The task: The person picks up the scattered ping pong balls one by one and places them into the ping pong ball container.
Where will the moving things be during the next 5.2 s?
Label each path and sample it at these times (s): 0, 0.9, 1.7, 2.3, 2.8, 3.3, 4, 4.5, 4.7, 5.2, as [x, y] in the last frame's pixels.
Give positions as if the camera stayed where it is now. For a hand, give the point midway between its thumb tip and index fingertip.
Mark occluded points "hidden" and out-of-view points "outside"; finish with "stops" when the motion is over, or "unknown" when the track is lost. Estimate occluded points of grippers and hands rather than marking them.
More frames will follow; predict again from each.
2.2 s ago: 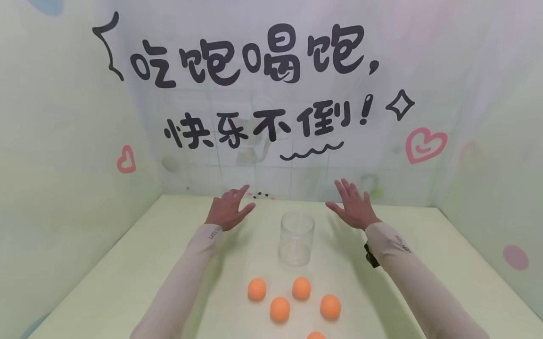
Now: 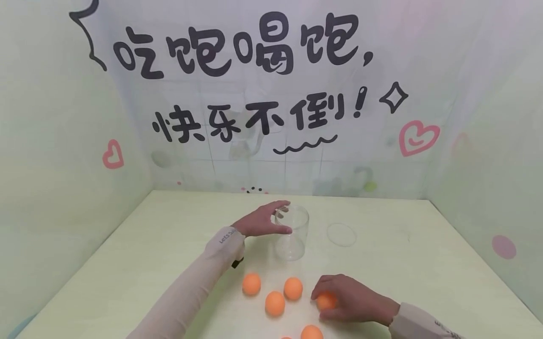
orange ping pong ball: [327, 301] [326, 298] [317, 224] [291, 205] [293, 213] [289, 239] stops
right hand: [309, 308] [309, 302] [301, 230] [278, 211] [278, 218] [277, 220] [276, 220] [284, 220] [284, 227] [280, 258]

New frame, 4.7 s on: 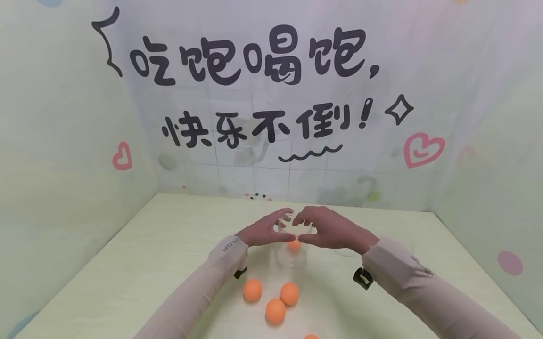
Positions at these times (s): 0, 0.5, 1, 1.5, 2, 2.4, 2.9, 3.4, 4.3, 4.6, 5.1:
orange ping pong ball: [289, 294] [289, 294] [289, 294] [289, 294] [287, 296] [294, 289] [301, 265] [310, 239] [299, 223] [296, 226] [294, 229]
right hand: [288, 233] [283, 264] [278, 285] [278, 295] [273, 300] [282, 291] [290, 269] [297, 243] [286, 226] [283, 232] [279, 234]

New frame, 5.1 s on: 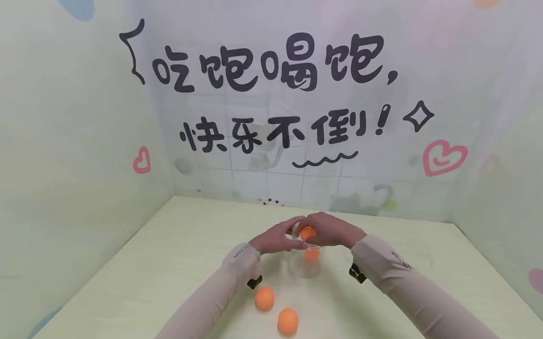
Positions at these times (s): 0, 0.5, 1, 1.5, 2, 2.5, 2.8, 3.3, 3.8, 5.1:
orange ping pong ball: [309, 234] [299, 257] stops
right hand: [293, 240] [293, 241] [293, 241] [298, 239] [307, 241] [310, 268] [311, 302] outside outside outside

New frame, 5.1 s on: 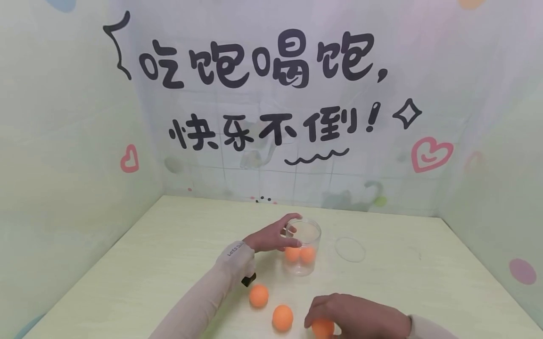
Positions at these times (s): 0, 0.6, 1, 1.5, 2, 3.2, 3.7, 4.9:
orange ping pong ball: [322, 328] [327, 279] [322, 248] [308, 226] [306, 229] [301, 256] stops
right hand: [306, 337] [314, 284] [309, 252] [294, 231] [293, 234] [292, 236] [293, 232] [301, 231]

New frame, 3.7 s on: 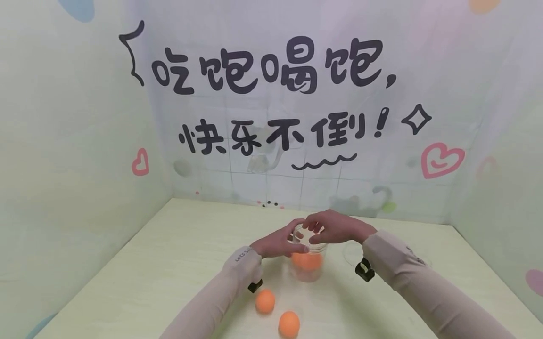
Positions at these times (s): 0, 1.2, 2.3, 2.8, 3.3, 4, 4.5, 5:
orange ping pong ball: [266, 301] [266, 301] [266, 301] [266, 301] [266, 301] [268, 301] [269, 300] [271, 291]
left hand: [301, 234] [301, 234] [300, 234] [286, 245] [272, 270] [265, 306] [265, 304] [266, 295]

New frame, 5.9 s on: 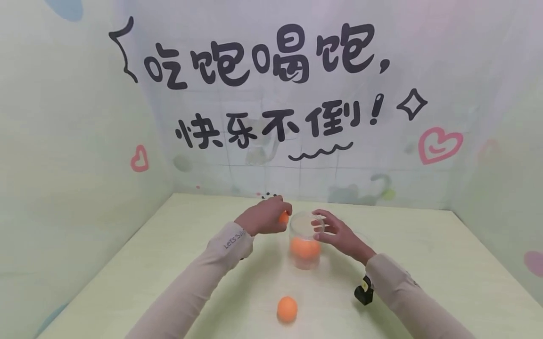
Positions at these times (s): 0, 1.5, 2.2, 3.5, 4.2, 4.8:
orange ping pong ball: [282, 218] [306, 234] stops
left hand: [279, 222] [306, 221] [304, 223] [291, 256] [291, 293] [284, 308]

